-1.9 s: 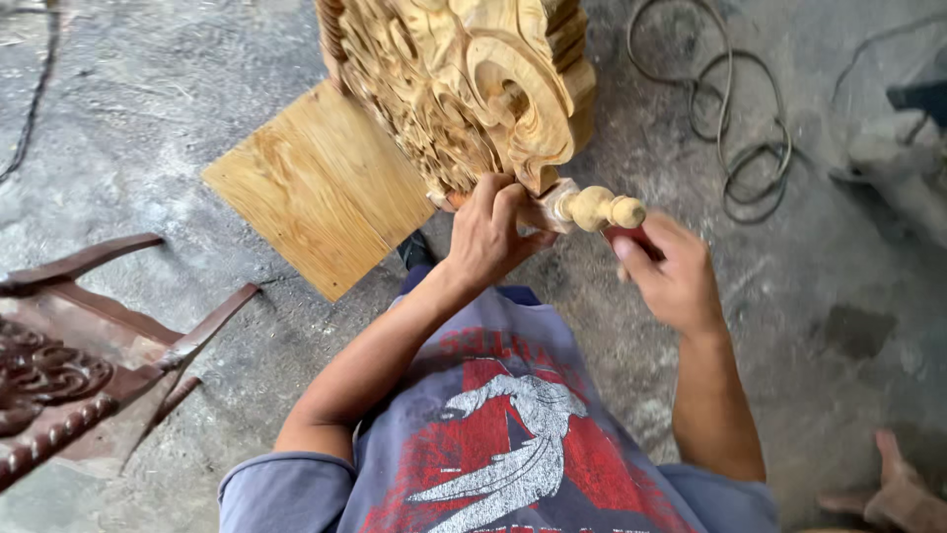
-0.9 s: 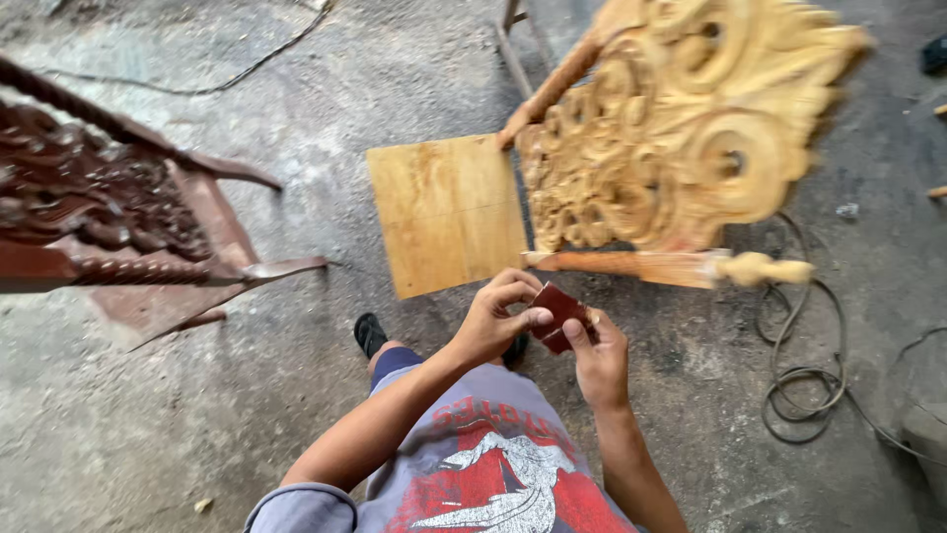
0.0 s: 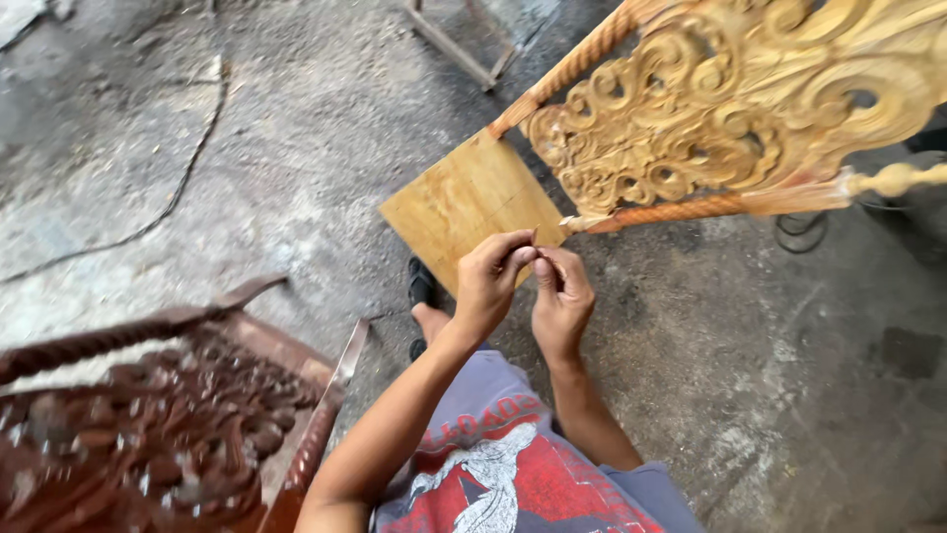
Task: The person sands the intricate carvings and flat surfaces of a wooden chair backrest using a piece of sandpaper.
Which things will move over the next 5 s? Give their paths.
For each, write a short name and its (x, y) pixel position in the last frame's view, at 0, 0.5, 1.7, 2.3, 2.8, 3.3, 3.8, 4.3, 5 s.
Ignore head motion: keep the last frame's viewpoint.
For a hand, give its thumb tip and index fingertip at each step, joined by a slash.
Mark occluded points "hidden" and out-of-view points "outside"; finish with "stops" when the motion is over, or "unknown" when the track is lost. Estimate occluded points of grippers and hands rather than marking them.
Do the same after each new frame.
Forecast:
folded reddish-brown sandpaper: (537, 252) (407, 123) outside outside outside outside outside outside outside
left hand: (529, 251)/(526, 237) (380, 125)/(384, 118) outside outside outside outside outside outside outside
right hand: (535, 258)/(537, 249) (407, 109)/(415, 108) outside outside outside outside outside outside outside

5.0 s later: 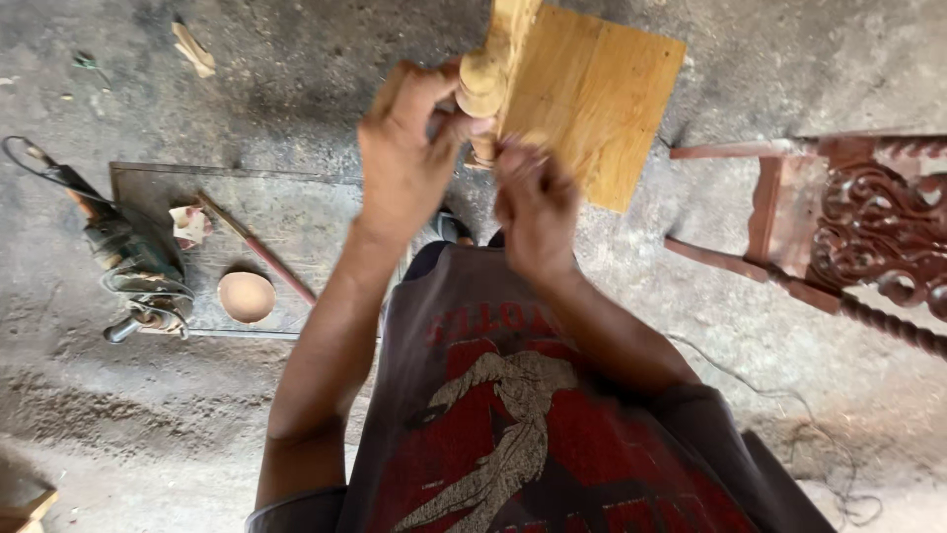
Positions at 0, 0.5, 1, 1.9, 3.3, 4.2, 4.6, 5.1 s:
folded reddish-brown sandpaper: (525, 152) (541, 136) (538, 85) (655, 147) (569, 98) (497, 158) (502, 158) (508, 158)
left hand: (487, 107)/(460, 79) (520, 105)/(492, 36) (511, 110)/(485, 67) (509, 165)/(464, 87) (544, 85)/(547, 54) (510, 76)/(508, 82) (490, 69)/(507, 78) (490, 72)/(489, 87)
right hand: (521, 151)/(499, 159) (522, 136)/(545, 168) (521, 73)/(521, 102) (653, 145)/(641, 143) (545, 98)/(557, 123) (481, 144)/(511, 138) (457, 142)/(477, 130) (482, 154)/(501, 134)

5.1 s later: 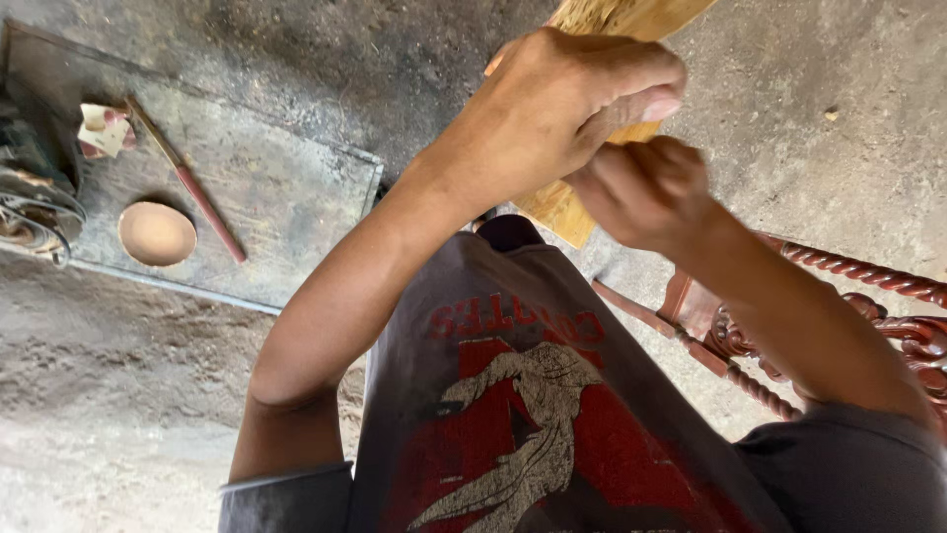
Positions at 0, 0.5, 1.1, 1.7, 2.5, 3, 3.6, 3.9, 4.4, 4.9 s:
folded reddish-brown sandpaper: (585, 171) (588, 172) (636, 174) (586, 172) (564, 184) (571, 184) (579, 184) (576, 190) (594, 152) hidden
left hand: (654, 90)/(643, 104) (668, 116)/(664, 99) (678, 111)/(669, 97) (670, 102)/(671, 92) (679, 109)/(666, 99) (678, 113)/(679, 91) (673, 115)/(684, 97) (671, 123)/(683, 98) (657, 115)/(663, 92) (680, 103)/(678, 86)
right hand: (559, 160)/(583, 146) (573, 168)/(610, 153) (620, 173)/(639, 160) (578, 178)/(600, 151) (572, 156)/(584, 139) (561, 158)/(579, 150) (584, 159)/(588, 144) (589, 165)/(595, 141) (597, 149)/(611, 136) (574, 160)/(588, 144)

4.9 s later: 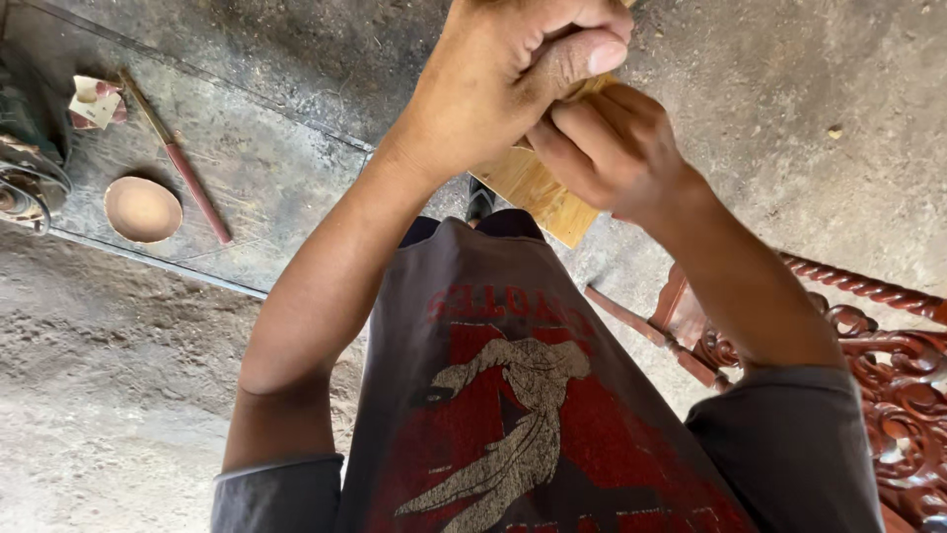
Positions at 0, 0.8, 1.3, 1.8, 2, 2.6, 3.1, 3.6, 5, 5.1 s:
folded reddish-brown sandpaper: hidden hidden hidden (612, 122) (540, 136) (655, 118) (558, 132) (549, 140) (608, 81) (617, 87)
left hand: (628, 46)/(628, 30) (623, 54)/(613, 46) (625, 62)/(607, 56) (606, 63)/(594, 48) (617, 54)/(602, 38) (603, 70)/(613, 30) (592, 56)/(577, 38) (585, 49)/(585, 26) (561, 97)/(582, 44) (565, 95)/(576, 45)
right hand: (535, 124)/(550, 106) (534, 118)/(554, 130) (525, 93)/(538, 112) (589, 125)/(618, 123) (556, 117)/(567, 108) (653, 104)/(633, 105) (572, 93)/(550, 110) (571, 105)/(547, 124) (590, 71)/(586, 86) (595, 75)/(592, 101)

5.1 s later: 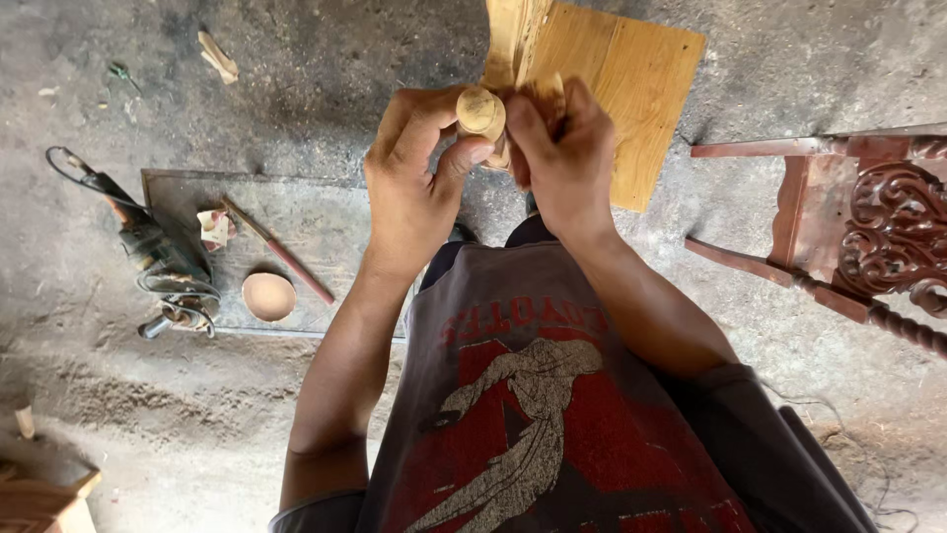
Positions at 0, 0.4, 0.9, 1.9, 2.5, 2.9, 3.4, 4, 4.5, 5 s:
folded reddish-brown sandpaper: (545, 107) (536, 93) (586, 184) (523, 56) (520, 84) (486, 67) (566, 95) (534, 158) (579, 150) (558, 133)
left hand: (489, 141)/(472, 104) (500, 147)/(484, 117) (559, 210)/(543, 197) (499, 139)/(451, 126) (492, 150)/(447, 129) (494, 150)/(450, 131) (496, 158)/(454, 137) (458, 154)/(436, 129) (442, 140)/(436, 107) (526, 3)/outside
right hand: (516, 106)/(527, 126) (512, 100)/(524, 110) (576, 201)/(573, 187) (510, 69)/(554, 84) (492, 85)/(511, 94) (488, 86)/(503, 98) (553, 103)/(572, 125) (533, 150)/(542, 161) (570, 156)/(582, 161) (546, 133)/(550, 127)

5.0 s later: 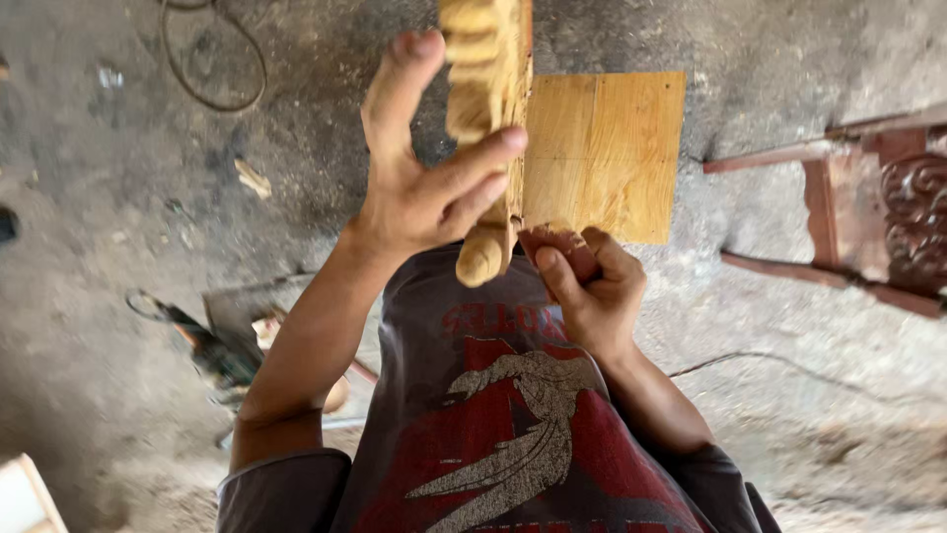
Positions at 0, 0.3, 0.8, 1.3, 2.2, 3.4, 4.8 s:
folded reddish-brown sandpaper: (559, 250) (540, 253) (514, 290) (511, 322) (414, 260) (444, 278) (422, 278)
left hand: (508, 179)/(512, 135) (490, 196)/(526, 154) (463, 206)/(499, 169) (471, 204)/(502, 170) (482, 131)/(492, 173) (483, 209)/(510, 233) (490, 195)/(511, 222)
right hand: (549, 254)/(552, 245) (523, 252)/(534, 273) (497, 277)/(493, 308) (502, 319)/(479, 348) (437, 264)/(422, 269) (458, 275)/(459, 271) (438, 277)/(438, 275)

